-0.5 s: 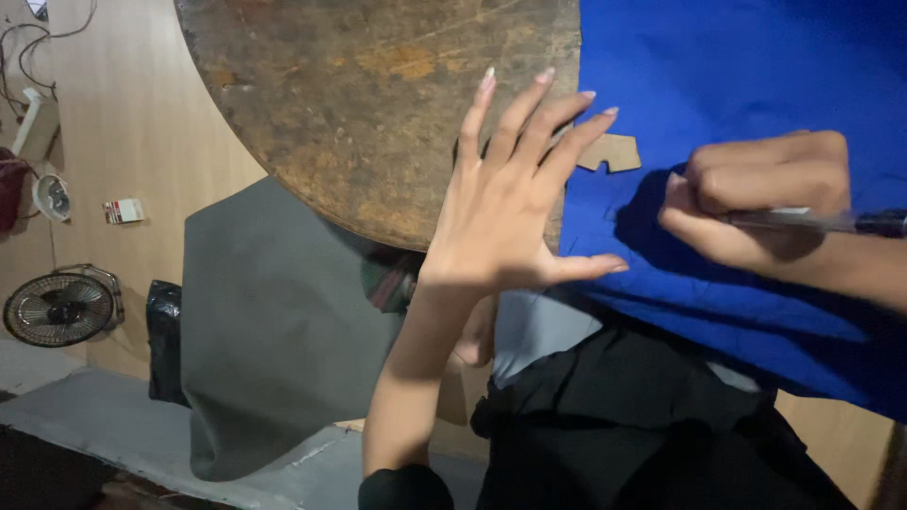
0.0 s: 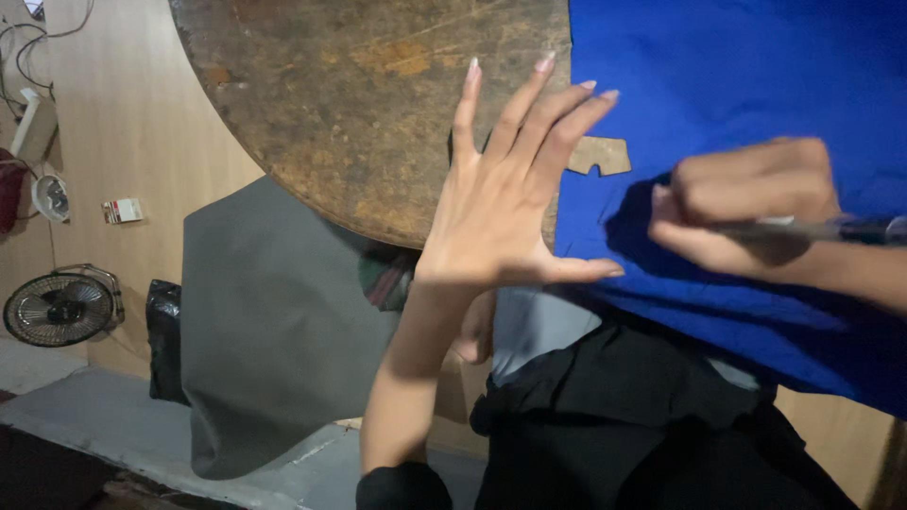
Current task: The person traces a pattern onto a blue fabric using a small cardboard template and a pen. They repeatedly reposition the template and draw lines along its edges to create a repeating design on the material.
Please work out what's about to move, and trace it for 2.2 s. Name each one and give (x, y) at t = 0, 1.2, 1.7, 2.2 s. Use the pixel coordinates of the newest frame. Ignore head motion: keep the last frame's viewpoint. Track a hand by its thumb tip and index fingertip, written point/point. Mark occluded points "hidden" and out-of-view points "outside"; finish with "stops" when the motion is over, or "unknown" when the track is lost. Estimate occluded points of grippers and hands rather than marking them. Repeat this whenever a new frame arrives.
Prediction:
clear and black pen: (805, 228) (811, 206) (809, 224) (812, 221)
right hand: (635, 214)/(731, 239) (646, 204)/(751, 221) (639, 213)/(745, 227) (642, 220)/(746, 227)

